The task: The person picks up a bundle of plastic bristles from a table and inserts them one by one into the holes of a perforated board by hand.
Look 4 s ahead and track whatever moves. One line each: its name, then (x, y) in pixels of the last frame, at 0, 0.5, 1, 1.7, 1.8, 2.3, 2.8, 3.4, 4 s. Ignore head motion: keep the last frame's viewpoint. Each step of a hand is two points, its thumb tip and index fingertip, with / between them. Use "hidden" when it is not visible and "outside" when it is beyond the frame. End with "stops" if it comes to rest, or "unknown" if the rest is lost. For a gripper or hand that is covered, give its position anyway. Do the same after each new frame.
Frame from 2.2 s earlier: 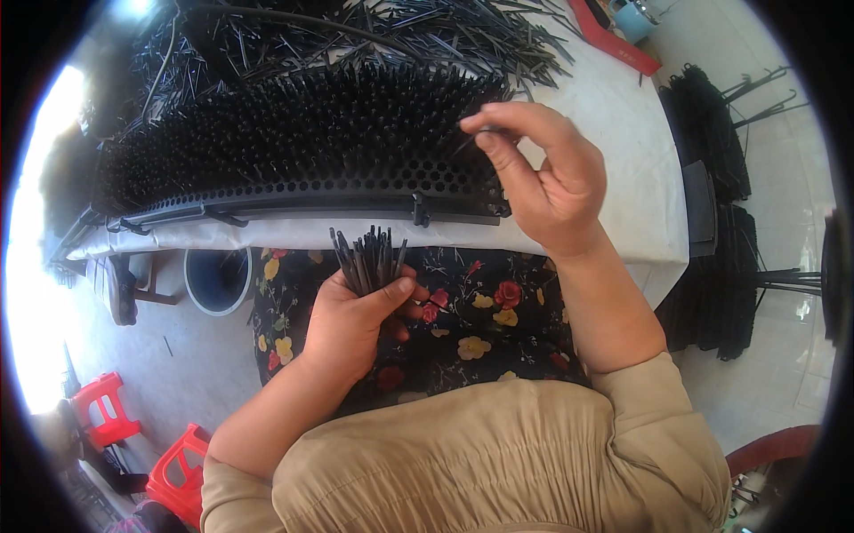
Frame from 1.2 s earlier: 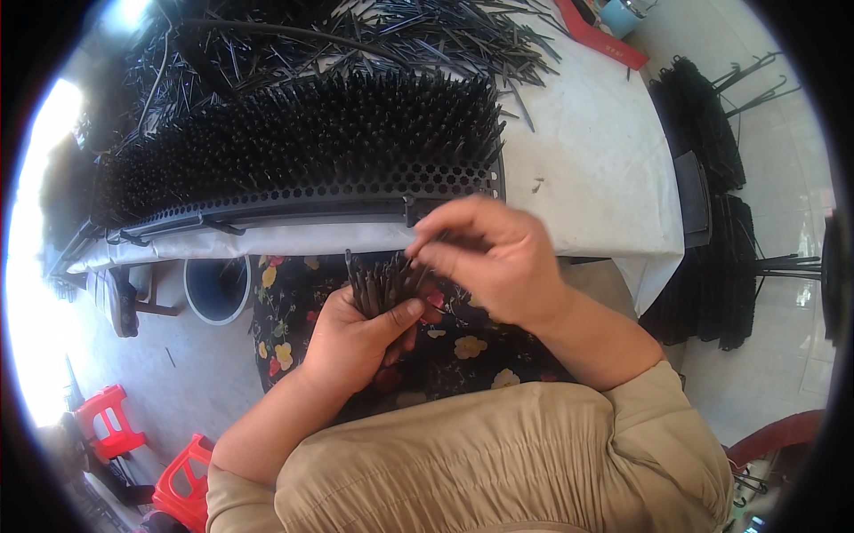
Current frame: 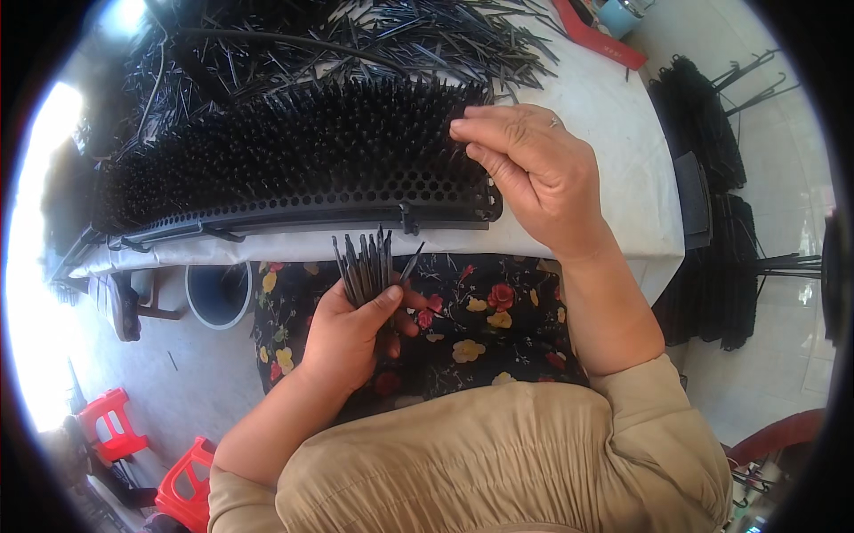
bundle of black plastic bristles: (367, 269) (358, 271) (387, 278) (389, 274) (382, 274) (357, 268) (360, 264) stops
black plastic bristle: (412, 261) (403, 260) (522, 150) (497, 158) hidden hidden hidden hidden hidden
small bunch of black bristles: hidden hidden hidden hidden hidden (417, 245) (439, 152) (430, 148) hidden
left hand: (397, 286)/(399, 281) (394, 286)/(396, 280) (415, 298)/(416, 276) (419, 297)/(406, 282) (412, 293)/(405, 281) (384, 280)/(388, 268) (389, 278)/(392, 273) stops
right hand: (475, 149)/(466, 125) (478, 178)/(480, 153) (524, 151)/(553, 125) (505, 159)/(516, 141) (503, 156)/(513, 142) (422, 240)/(421, 215) (444, 150)/(463, 117) (433, 149)/(453, 110) (410, 150)/(413, 140)

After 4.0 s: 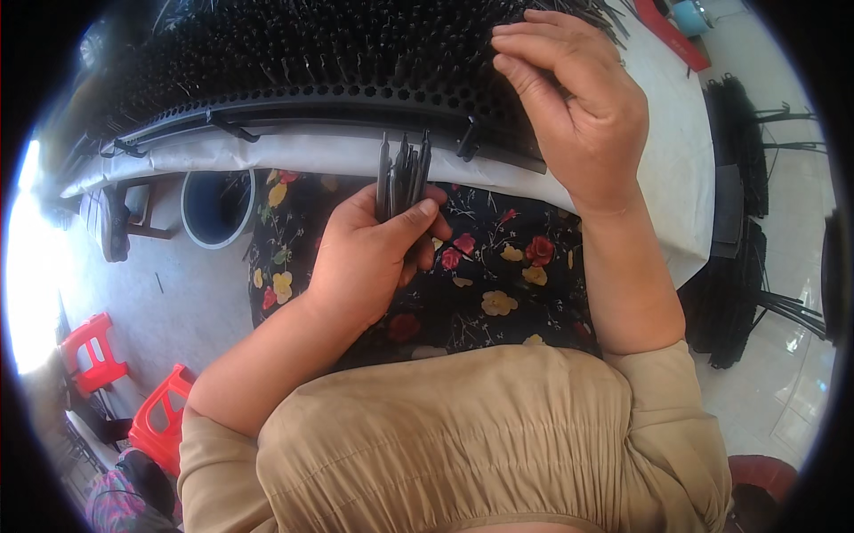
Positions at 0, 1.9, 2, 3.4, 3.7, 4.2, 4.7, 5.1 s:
bundle of black plastic bristles: (402, 177) (354, 178) (353, 179) (414, 201) (408, 197) (406, 193) (412, 202) (411, 203)
small bunch of black bristles: hidden hidden hidden (466, 203) (563, 86) hidden hidden hidden
left hand: (433, 199)/(441, 199) (386, 178)/(403, 177) (388, 180)/(407, 180) (437, 218)/(438, 213) (436, 215)/(436, 216) (433, 215)/(434, 215) (441, 221)/(453, 211) (438, 225)/(446, 224)
right hand: (510, 56)/(522, 45) (523, 170)/(542, 137) (523, 176)/(541, 149) (492, 175)/(495, 151) (608, 86)/(621, 77) (541, 60)/(539, 40) (479, 185)/(482, 127) (636, 105)/(656, 92)

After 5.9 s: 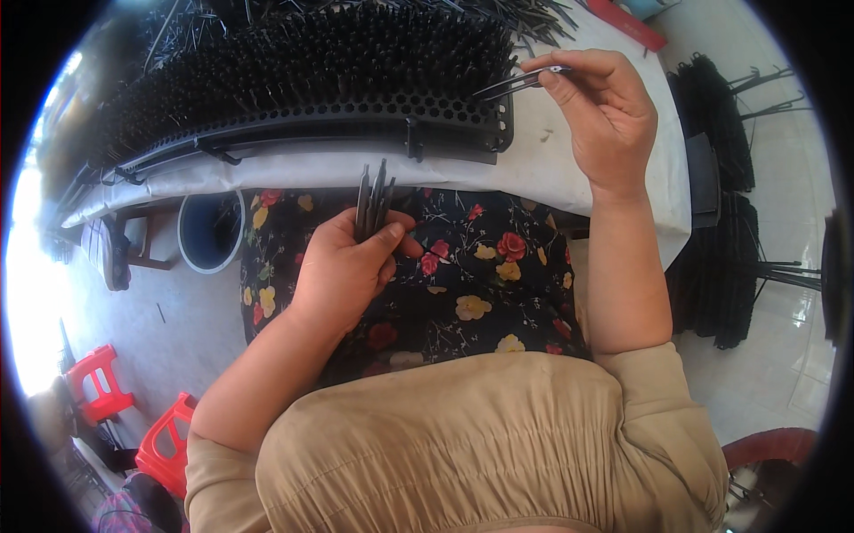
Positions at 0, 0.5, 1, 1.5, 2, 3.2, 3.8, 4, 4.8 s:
bundle of black plastic bristles: (371, 205) (369, 206) (369, 206) (369, 207) (372, 200) (395, 215) (394, 214) (396, 220) (378, 216)
small bunch of black bristles: (520, 81) (489, 75) (486, 78) hidden hidden hidden hidden hidden hidden
left hand: (396, 223)/(405, 222) (395, 225)/(403, 223) (393, 224)/(402, 222) (390, 222)/(401, 221) (390, 216)/(402, 221) (411, 231)/(414, 232) (410, 228)/(415, 223) (408, 236)/(414, 232) (399, 228)/(407, 218)
right hand: (548, 73)/(555, 57) (502, 60)/(501, 39) (496, 69)/(493, 50) (482, 76)/(486, 61) (478, 70)/(476, 52) (517, 73)/(551, 55) (438, 190)/(438, 181) (430, 197)/(432, 194) (422, 208)/(425, 213)

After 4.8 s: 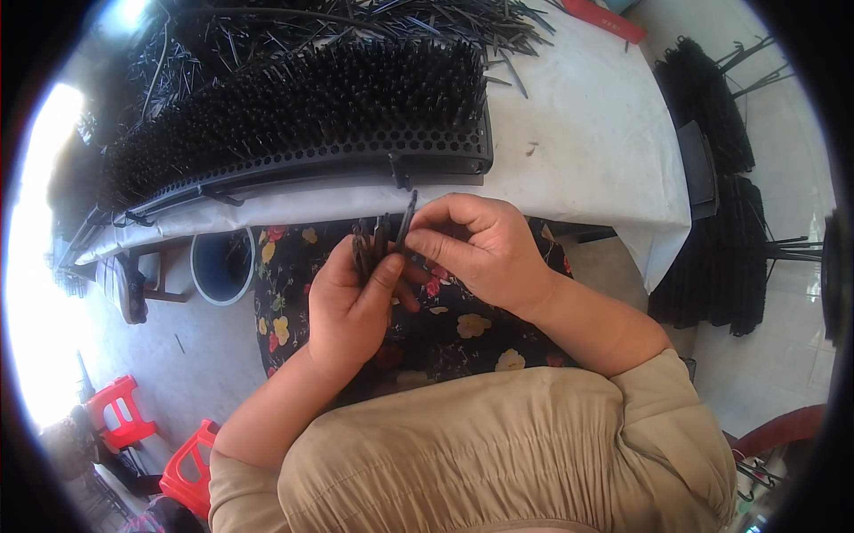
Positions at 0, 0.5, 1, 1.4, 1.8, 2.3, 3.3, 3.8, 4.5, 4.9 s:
bundle of black plastic bristles: (374, 248) (342, 237) (374, 239) (364, 233) (345, 230) (351, 229) (364, 231) (362, 235) (353, 234) (363, 235)
black plastic bristle: (406, 221) (442, 199) (494, 102) hidden hidden hidden hidden hidden hidden hidden
black plastic bristle: hidden hidden (402, 222) (397, 216) (400, 125) hidden hidden hidden hidden hidden
left hand: (395, 258)/(402, 247) (366, 242)/(372, 240) (388, 248)/(396, 250) (385, 244)/(394, 240) (365, 238)/(378, 234) (368, 240)/(382, 235) (379, 243)/(395, 236) (380, 247)/(400, 238) (373, 244)/(395, 239) (379, 248)/(399, 244)
right hand: (413, 238)/(417, 242) (440, 208)/(456, 191) (493, 111)/(510, 80) (477, 159)/(489, 123) (412, 114)/(429, 96) (390, 132)/(381, 119) (407, 108)/(400, 96) (412, 143)/(420, 115) (438, 132)/(424, 110) (420, 100)/(404, 83)

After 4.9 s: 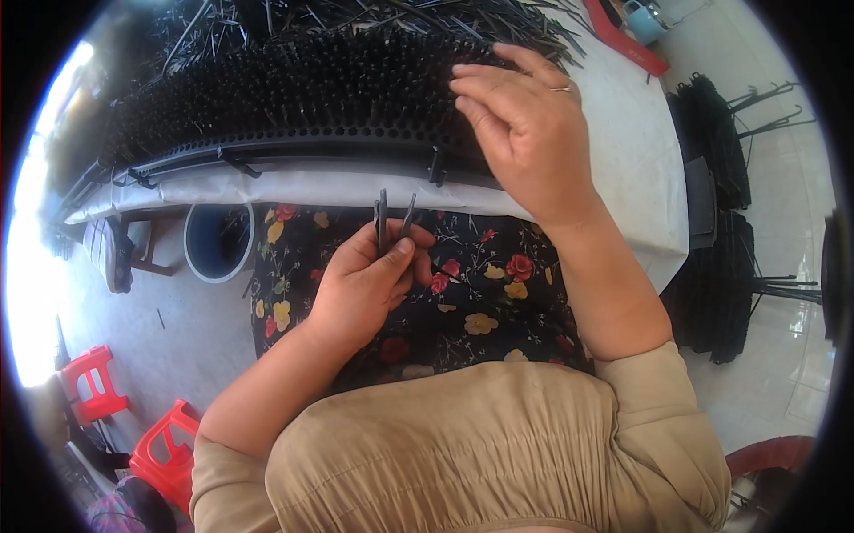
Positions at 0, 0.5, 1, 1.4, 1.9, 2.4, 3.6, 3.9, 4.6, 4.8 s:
bundle of black plastic bristles: (390, 224) (408, 225) (422, 232) (422, 226) (420, 224) (419, 223) hidden hidden hidden hidden
left hand: (405, 239)/(425, 238) (422, 252)/(431, 238) (419, 252)/(430, 241) (417, 244)/(431, 232) (415, 244)/(429, 238) (418, 245)/(432, 236) (430, 263)/(425, 241) (423, 258)/(409, 234) stops
right hand: (473, 99)/(462, 80) (457, 166)/(467, 141) (491, 103)/(503, 91) (444, 210)/(455, 192) (527, 115)/(545, 93) (493, 157)/(499, 142) (527, 91)/(525, 84) (559, 85)/(563, 69) (519, 117)/(524, 96) (570, 85)/(565, 74)

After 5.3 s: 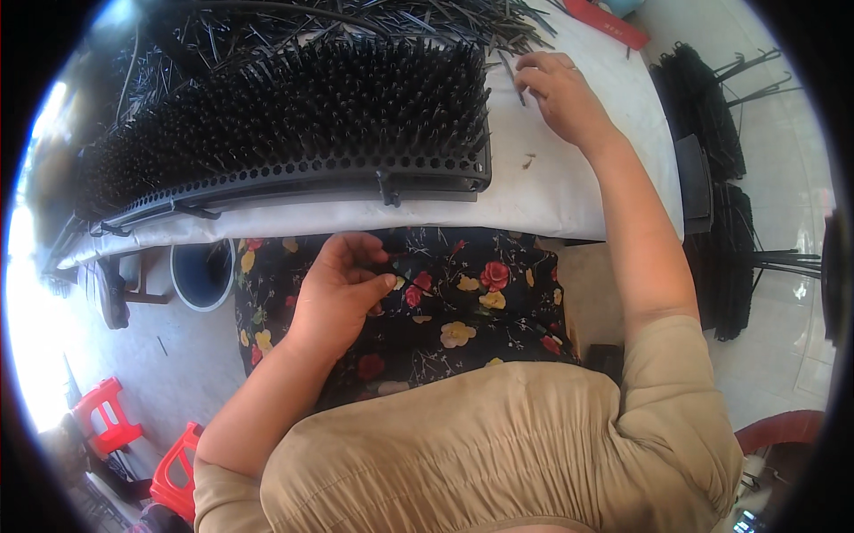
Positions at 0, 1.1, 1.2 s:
black plastic bristle: (514, 80) (532, 113) (530, 117)
left hand: (390, 283)/(378, 245) (382, 281)/(349, 239) (384, 282)/(351, 239)
right hand: (536, 91)/(518, 84) (544, 108)/(553, 70) (546, 114)/(561, 71)

